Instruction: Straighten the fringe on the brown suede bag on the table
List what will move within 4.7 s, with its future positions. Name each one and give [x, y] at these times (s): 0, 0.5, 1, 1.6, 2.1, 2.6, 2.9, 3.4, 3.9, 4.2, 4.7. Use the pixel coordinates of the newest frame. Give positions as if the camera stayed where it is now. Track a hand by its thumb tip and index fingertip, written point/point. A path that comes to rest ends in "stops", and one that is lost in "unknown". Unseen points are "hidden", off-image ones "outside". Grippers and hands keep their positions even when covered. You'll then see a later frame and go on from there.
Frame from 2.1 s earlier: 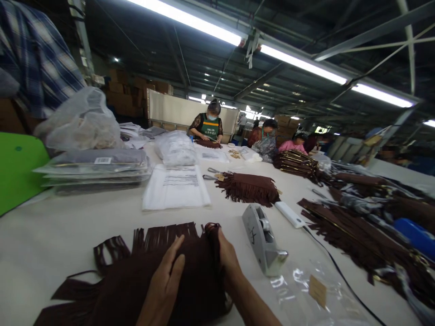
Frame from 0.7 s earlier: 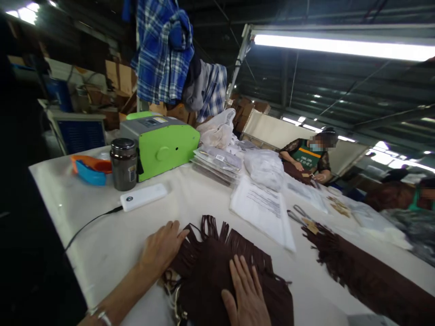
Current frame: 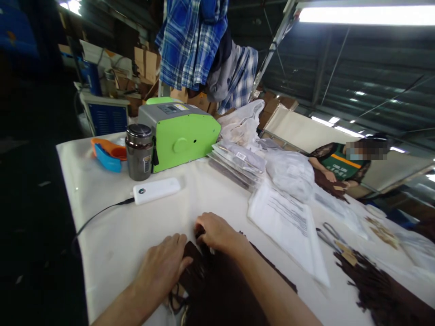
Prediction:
brown suede fringed bag: [228, 290] outside outside outside outside outside outside outside outside outside outside
left hand: [183, 255]/[183, 247] [215, 270]/[214, 264] outside [166, 288]/[171, 294] outside [160, 293]/[177, 290] [197, 303]/[199, 299] outside [228, 277]/[227, 247] [229, 312]/[239, 274] [222, 239]/[221, 231]
right hand: [197, 242]/[195, 233] [223, 268]/[223, 263] [268, 314]/[263, 320] outside outside outside [224, 311]/[225, 315] outside outside outside outside/[320, 318]

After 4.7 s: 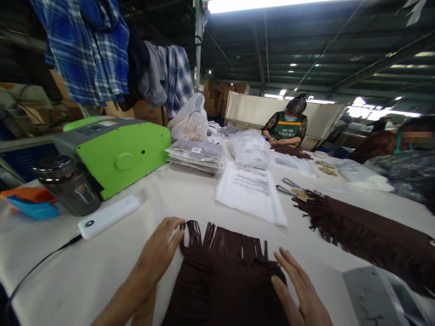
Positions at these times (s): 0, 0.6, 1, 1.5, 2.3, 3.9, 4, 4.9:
brown suede fringed bag: [224, 290] [217, 276] [214, 281] [232, 301] [229, 276] [228, 307] [228, 309] outside
left hand: [182, 233]/[185, 226] [182, 227]/[182, 227] [185, 225]/[178, 233] [215, 267]/[221, 269] [218, 228]/[214, 223] [215, 238]/[211, 237] [214, 239]/[212, 240] [187, 275]/[192, 275]
right hand: [274, 279]/[272, 254] [193, 224]/[192, 223] [195, 219]/[199, 220] [233, 234]/[229, 231] [231, 231]/[238, 230] unknown

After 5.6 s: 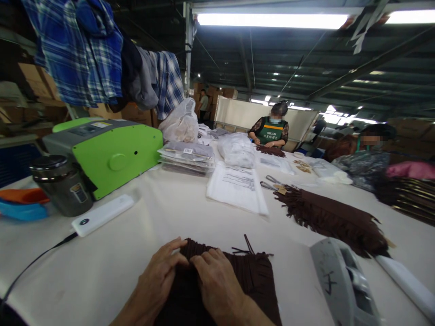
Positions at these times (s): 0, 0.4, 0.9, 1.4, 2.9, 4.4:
brown suede fringed bag: [221, 290] [220, 290] [229, 286] [223, 277] [221, 293] [217, 291]
left hand: [173, 262]/[187, 261] [205, 256]/[212, 240] [224, 250]/[223, 250] [245, 239]/[250, 239] [249, 262]/[261, 247] outside/[279, 307]
right hand: [199, 268]/[191, 267] [182, 301]/[188, 308] [272, 239]/[271, 245] [255, 236]/[251, 241] [271, 268]/[259, 261] [283, 303]/[275, 292]

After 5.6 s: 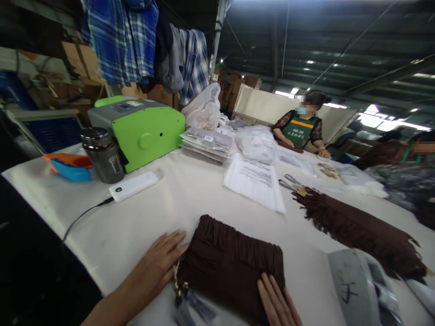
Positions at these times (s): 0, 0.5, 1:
brown suede fringed bag: [231, 267] [238, 251] [239, 248]
left hand: [171, 259]/[191, 245] [160, 246]/[164, 244] [144, 262]/[156, 252]

